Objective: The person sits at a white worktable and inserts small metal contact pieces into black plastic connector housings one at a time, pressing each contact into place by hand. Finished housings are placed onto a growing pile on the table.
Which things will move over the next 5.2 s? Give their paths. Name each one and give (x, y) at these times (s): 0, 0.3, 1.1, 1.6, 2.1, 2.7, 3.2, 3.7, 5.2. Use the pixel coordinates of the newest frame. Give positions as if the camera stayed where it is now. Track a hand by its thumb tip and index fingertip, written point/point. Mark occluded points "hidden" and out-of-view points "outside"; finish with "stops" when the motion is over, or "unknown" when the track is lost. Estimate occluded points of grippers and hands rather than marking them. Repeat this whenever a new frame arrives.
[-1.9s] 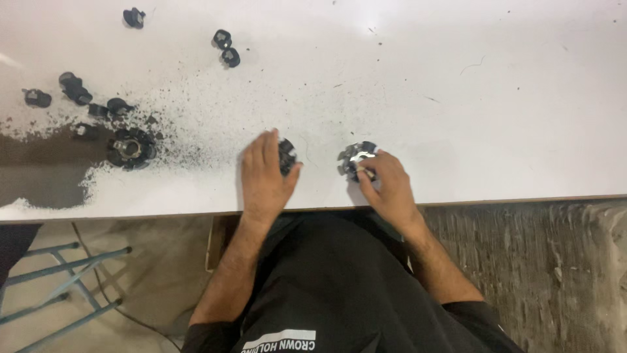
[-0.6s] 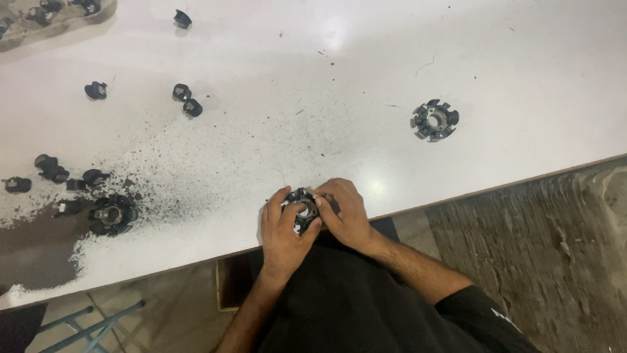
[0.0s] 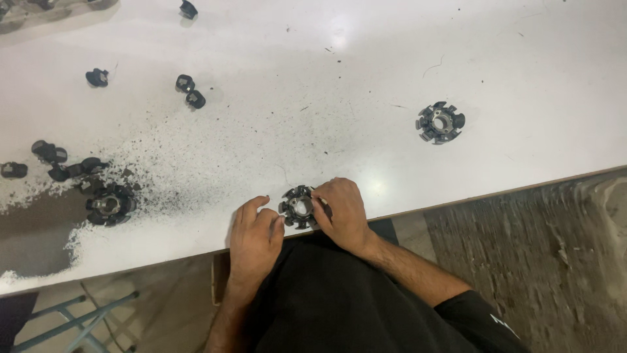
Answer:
small blade with taped grip: (312, 189) (323, 197) (322, 205) (321, 211) (321, 211) (322, 208) (320, 209) (318, 208) (310, 206)
left hand: (281, 218)/(275, 217) (268, 222)/(259, 217) (306, 208)/(299, 197) (302, 208)/(297, 200) (304, 210)/(299, 205) (302, 205)/(297, 202) (301, 208)/(295, 201) (302, 209)/(298, 203) (298, 206)/(295, 206)

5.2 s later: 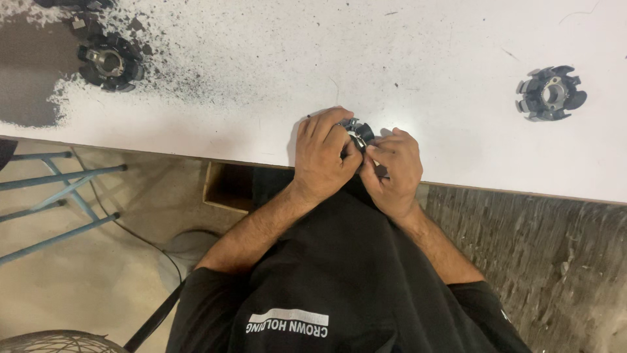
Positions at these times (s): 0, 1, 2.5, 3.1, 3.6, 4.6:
black ring-shaped stator core: (352, 141) (351, 147) (354, 152) (409, 115) (409, 115) (528, 95)
small blade with taped grip: (365, 148) (378, 146) (353, 151) (374, 157) (348, 135) (351, 134)
left hand: (347, 142)/(344, 142) (346, 134)/(345, 127) (341, 148)/(341, 143) (258, 114)/(254, 110) (325, 148)/(312, 118) (323, 142)/(309, 119)
right hand: (366, 154)/(371, 151) (375, 143)/(384, 140) (359, 158)/(368, 155) (373, 163)/(379, 164) (360, 159)/(370, 146) (492, 108)/(540, 94)

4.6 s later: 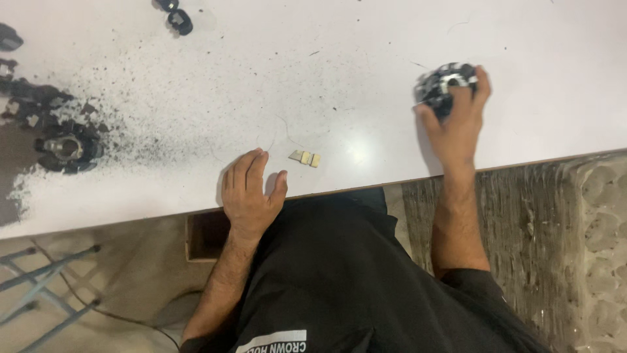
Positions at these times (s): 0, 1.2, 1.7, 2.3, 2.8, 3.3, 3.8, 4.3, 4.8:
black ring-shaped stator core: (69, 148) (69, 148) (69, 148) (192, 153) (292, 169) (301, 176) stops
small blade with taped grip: (306, 158) (306, 158) (304, 161) (317, 149) (338, 135) (344, 135) (332, 137) (337, 134) (330, 179)
left hand: (282, 171)/(264, 154) (285, 168)/(271, 154) (100, 154)/(22, 157) (226, 154)/(152, 122) (307, 194)/(288, 134) (314, 195)/(296, 164) (285, 181)/(277, 176) (308, 178)/(305, 166) (306, 180)/(300, 170)
right hand: (415, 110)/(446, 91) (449, 101)/(463, 94) (310, 179)/(312, 159) (324, 158)/(326, 147) (343, 145)/(344, 134) (350, 146)/(352, 136) (334, 150)/(343, 140) (340, 145)/(343, 130) (331, 184)/(332, 174)

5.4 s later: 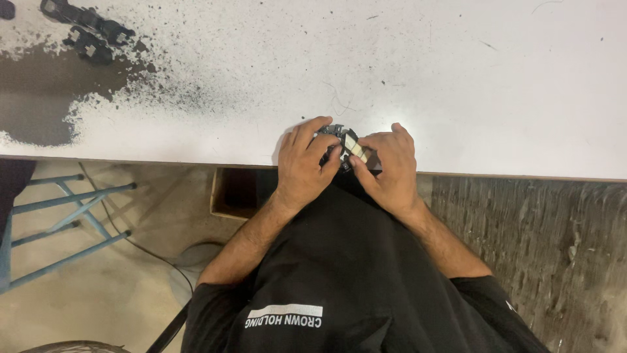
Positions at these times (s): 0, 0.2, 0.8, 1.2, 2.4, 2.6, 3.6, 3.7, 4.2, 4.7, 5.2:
left hand: (338, 150)/(335, 141) (336, 150)/(334, 143) (335, 150)/(332, 143) (336, 150)/(333, 143) (336, 148)/(332, 146) (335, 149)/(330, 146) (328, 147)/(320, 138) (334, 146)/(325, 134) (337, 149)/(331, 133) stops
right hand: (356, 158)/(364, 142) (362, 151)/(365, 141) (354, 159)/(359, 151) (354, 160)/(356, 152) (353, 159)/(360, 149) (352, 159)/(355, 153) (361, 145)/(369, 142) (357, 144)/(364, 141) (356, 145)/(365, 140) (357, 145)/(365, 137) (354, 159)/(357, 154)

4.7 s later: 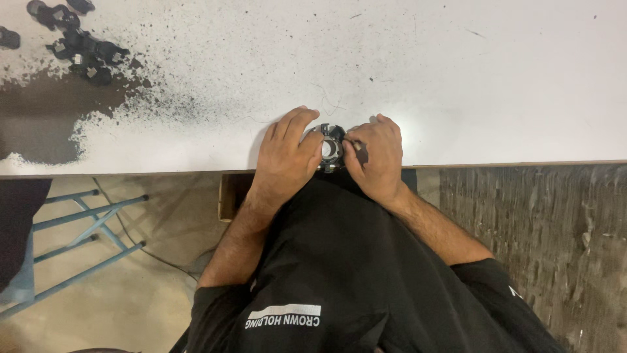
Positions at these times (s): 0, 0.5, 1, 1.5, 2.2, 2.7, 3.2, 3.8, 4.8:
small blade with taped grip: (355, 144) (342, 151) (340, 150) (341, 152) (548, 131) outside (516, 70) (508, 72) (491, 73)
left hand: (318, 143)/(318, 134) (321, 143)/(319, 134) (317, 149)/(317, 141) (323, 150)/(320, 143) (232, 126)/(233, 121) (216, 128)/(218, 121) (222, 127)/(223, 123) (224, 119)/(226, 117) (272, 185)/(270, 180)
right hand: (347, 143)/(353, 135) (345, 157)/(346, 152) (341, 156)/(343, 149) (342, 155)/(344, 149) (334, 150)/(337, 144) outside (513, 75)/(527, 67) (507, 77)/(520, 70) (495, 82)/(501, 69)

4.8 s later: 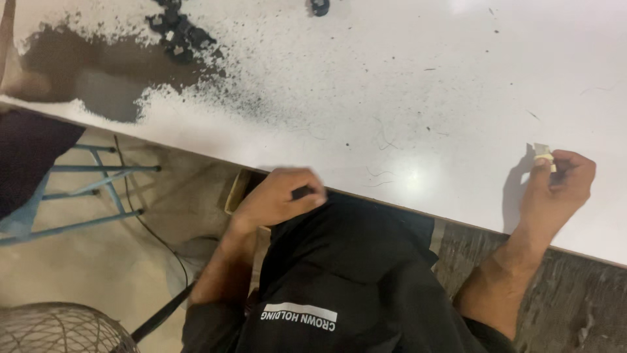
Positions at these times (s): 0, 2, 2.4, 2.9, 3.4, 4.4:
small blade with taped grip: (544, 157) (535, 141) (537, 150) (541, 136) (537, 136) (516, 154)
bunch of small black plastic housings: (180, 31) outside outside outside (361, 13) (411, 79)
small black plastic housing: outside outside outside outside (351, 49) hidden
small black plastic housing: (319, 6) (319, 6) (319, 6) outside (332, 46) (384, 122)
left hand: (321, 201)/(318, 196) outside outside outside (436, 5)/(429, 9) (251, 16)/outside
right hand: (545, 165)/(555, 156) (535, 136)/(542, 143) (532, 136)/(534, 143) (542, 136)/(548, 137) (539, 137)/(544, 136) (522, 157)/(529, 155)

